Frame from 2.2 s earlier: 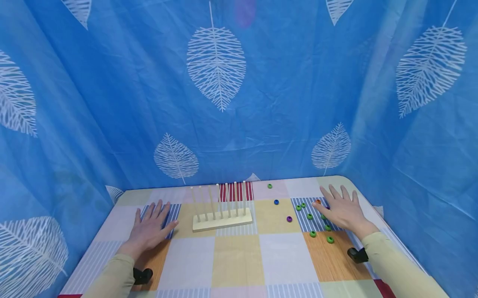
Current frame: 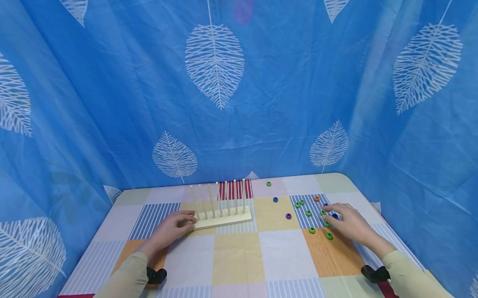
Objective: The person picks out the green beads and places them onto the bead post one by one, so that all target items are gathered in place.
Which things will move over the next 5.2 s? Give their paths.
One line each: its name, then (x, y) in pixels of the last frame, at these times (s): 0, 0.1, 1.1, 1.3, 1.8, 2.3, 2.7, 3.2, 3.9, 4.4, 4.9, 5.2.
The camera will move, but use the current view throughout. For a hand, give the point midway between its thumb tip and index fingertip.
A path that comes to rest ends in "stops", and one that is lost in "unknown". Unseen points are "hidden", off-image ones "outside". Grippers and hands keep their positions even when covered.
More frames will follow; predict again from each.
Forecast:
right hand: (325, 214) (325, 215) (332, 228) (332, 231) (331, 233) stops

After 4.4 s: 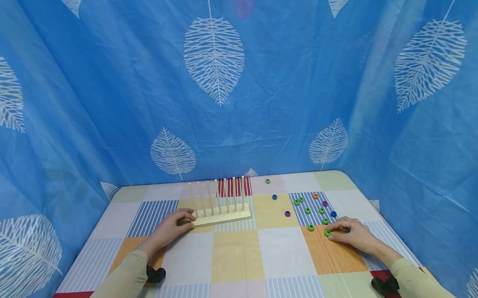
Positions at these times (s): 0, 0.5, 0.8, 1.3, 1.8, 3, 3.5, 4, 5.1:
green bead: (328, 233) (328, 233) (328, 234) (327, 224) (304, 204) (241, 183) (224, 178) (208, 174) (191, 174)
right hand: (329, 234) (329, 234) (330, 234) (328, 226) (305, 206) (242, 184) (225, 181) (208, 176) (192, 175)

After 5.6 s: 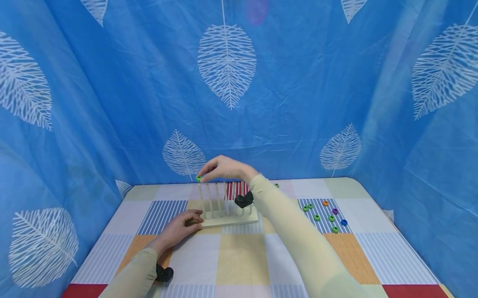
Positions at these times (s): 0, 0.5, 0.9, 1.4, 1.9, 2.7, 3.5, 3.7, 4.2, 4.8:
green bead: (199, 179) (199, 181) (198, 184) (205, 218) stops
right hand: (200, 179) (199, 182) (199, 184) (202, 179) (221, 173) (273, 178) (309, 204) (316, 210) (333, 221) (342, 230)

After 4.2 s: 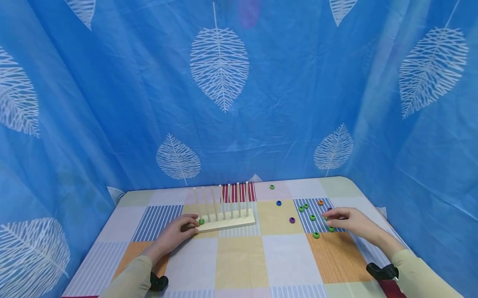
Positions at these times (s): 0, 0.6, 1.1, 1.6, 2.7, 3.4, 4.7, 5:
green bead: (331, 229) (331, 229) (331, 229) (331, 229) hidden (331, 228) (329, 214) (328, 203)
right hand: (328, 220) (336, 228) stops

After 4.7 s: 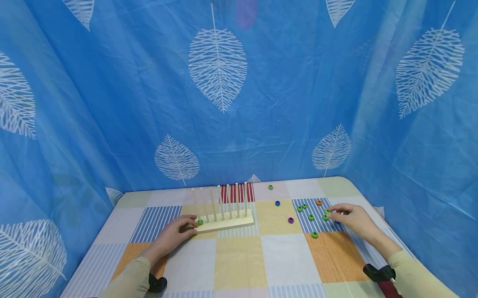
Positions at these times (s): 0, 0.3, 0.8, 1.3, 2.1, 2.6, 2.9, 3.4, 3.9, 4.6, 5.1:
green bead: (328, 214) (326, 203) (322, 188) (306, 178) (266, 172) (246, 173) (236, 174) (224, 174) (213, 176) (201, 179) (193, 184)
right hand: (329, 214) (329, 205) (325, 189) (309, 179) (268, 174) (247, 174) (238, 174) (226, 175) (215, 177) (202, 180) (195, 185)

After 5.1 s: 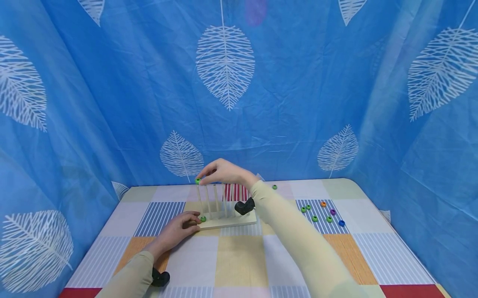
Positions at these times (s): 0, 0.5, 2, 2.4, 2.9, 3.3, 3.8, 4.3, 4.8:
green bead: (198, 181) (198, 181) (203, 217) stops
right hand: (199, 182) (199, 182) (215, 178) (240, 177) (267, 183) (278, 190) (293, 195) (303, 197) (317, 202)

